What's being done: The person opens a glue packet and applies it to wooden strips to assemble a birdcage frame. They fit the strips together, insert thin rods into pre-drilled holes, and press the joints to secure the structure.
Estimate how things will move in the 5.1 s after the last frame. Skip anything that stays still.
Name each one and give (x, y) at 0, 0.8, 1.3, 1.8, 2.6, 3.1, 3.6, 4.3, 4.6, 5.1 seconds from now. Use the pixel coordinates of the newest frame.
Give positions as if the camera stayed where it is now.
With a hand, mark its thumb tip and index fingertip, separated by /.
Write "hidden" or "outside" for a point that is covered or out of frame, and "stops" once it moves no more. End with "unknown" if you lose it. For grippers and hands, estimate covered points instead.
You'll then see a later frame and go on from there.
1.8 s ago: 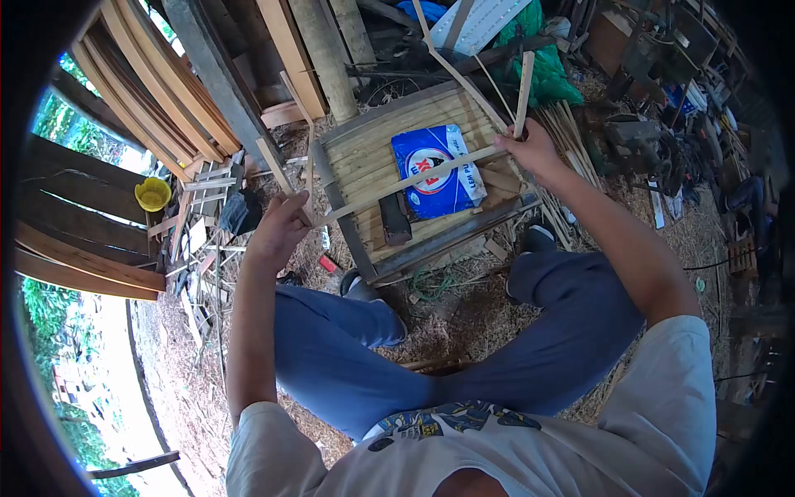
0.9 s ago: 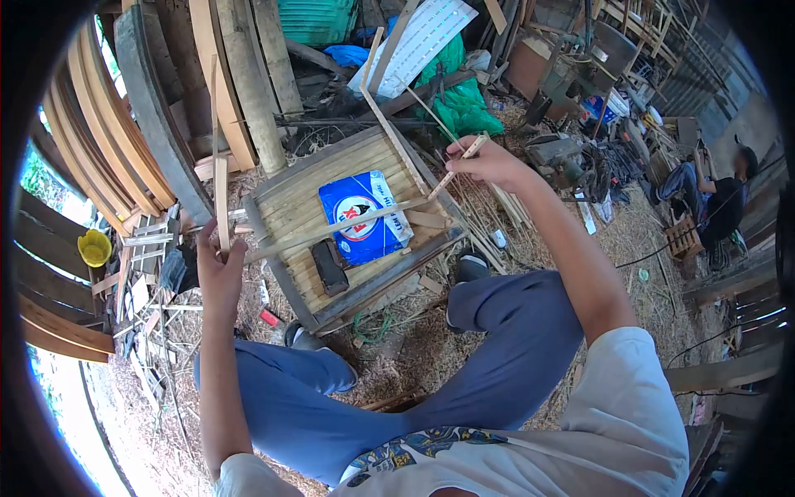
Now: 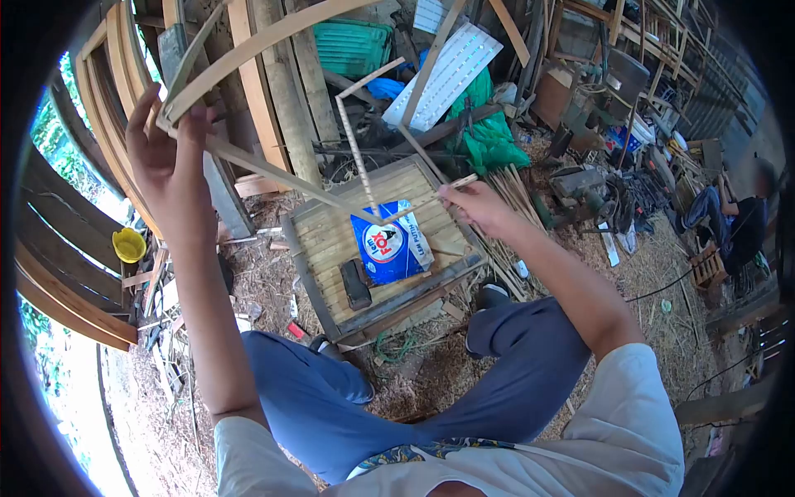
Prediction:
wooden birdcage frame: (292, 181) (299, 202) (293, 183) (322, 167) (321, 158) (324, 147) (326, 157) stops
thin bamboo rod: (429, 164) (453, 160) (467, 158) (437, 163) (517, 46) (385, 90) (392, 85) (412, 84) stops
left hand: (196, 107)/(165, 87) (264, 189)/(318, 175) (265, 162)/(317, 173) (328, 171)/(333, 162) (329, 175)/(333, 165) (334, 177)/(340, 162) stops
right hand: (442, 190)/(443, 199) (426, 224)/(440, 243) (481, 184)/(479, 188) (437, 188)/(434, 191) (491, 68)/(483, 68) (435, 84)/(427, 69) (436, 73)/(431, 57) (439, 63)/(439, 50) (437, 62)/(432, 50) (438, 67)/(430, 52)

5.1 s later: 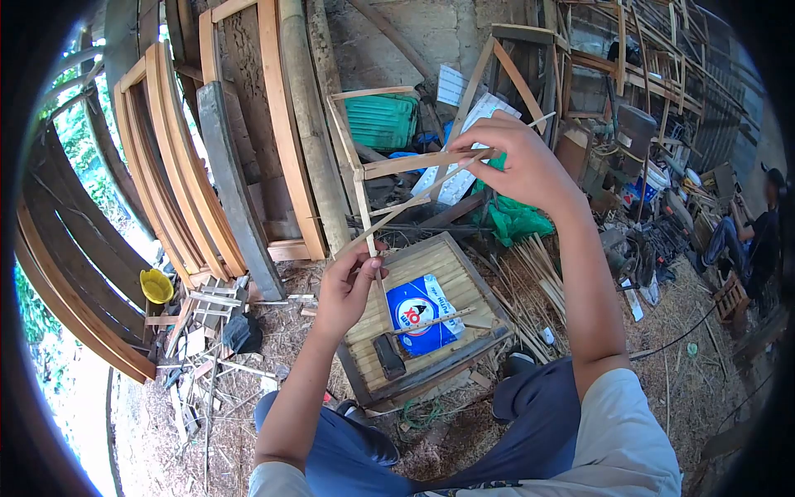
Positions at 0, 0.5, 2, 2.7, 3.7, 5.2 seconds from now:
wooden birdcage frame: (370, 242) (370, 240) (369, 256) (369, 254) (364, 258) (347, 234)
thin bamboo rod: (445, 179) (428, 136) (433, 246) (425, 252) (390, 239) (363, 214)
left hand: (375, 261)/(380, 249) (378, 261)/(382, 250) (370, 263)/(372, 247) (370, 263)/(372, 248) (371, 264)/(368, 252) (366, 223)/(367, 221)
right hand: (468, 164)/(460, 150) (468, 159)/(466, 131) (407, 297)/(407, 291) (403, 303)/(402, 297) (393, 287)/(392, 281) (393, 172)/(398, 163)

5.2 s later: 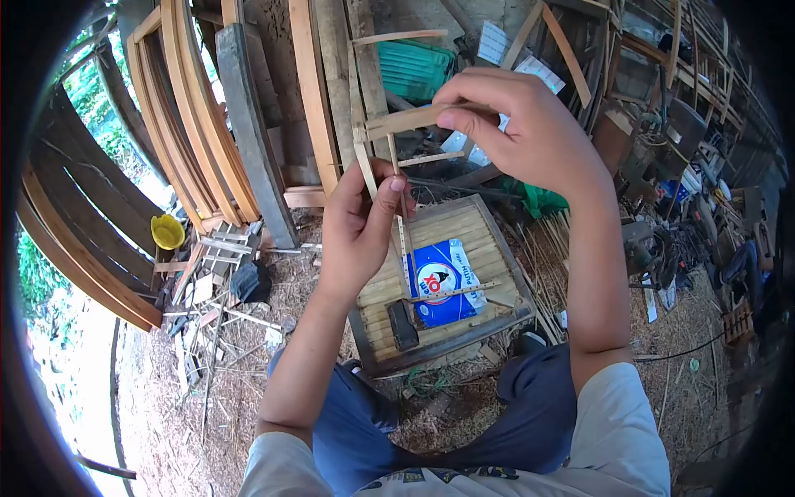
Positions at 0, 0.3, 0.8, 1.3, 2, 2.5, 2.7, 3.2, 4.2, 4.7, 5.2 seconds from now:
wooden birdcage frame: (374, 193) (375, 195) (384, 197) (390, 207) (403, 214) (412, 219) (415, 221) (392, 208) (413, 199) (404, 202) (410, 203)
thin bamboo rod: (396, 168) (398, 175) (405, 183) (406, 196) (409, 209) (412, 217) (412, 220) (402, 200) (413, 191) stops
right hand: (443, 119)/(448, 109) (441, 118)/(451, 113) (448, 113)/(459, 106) (451, 114)/(467, 113) unknown

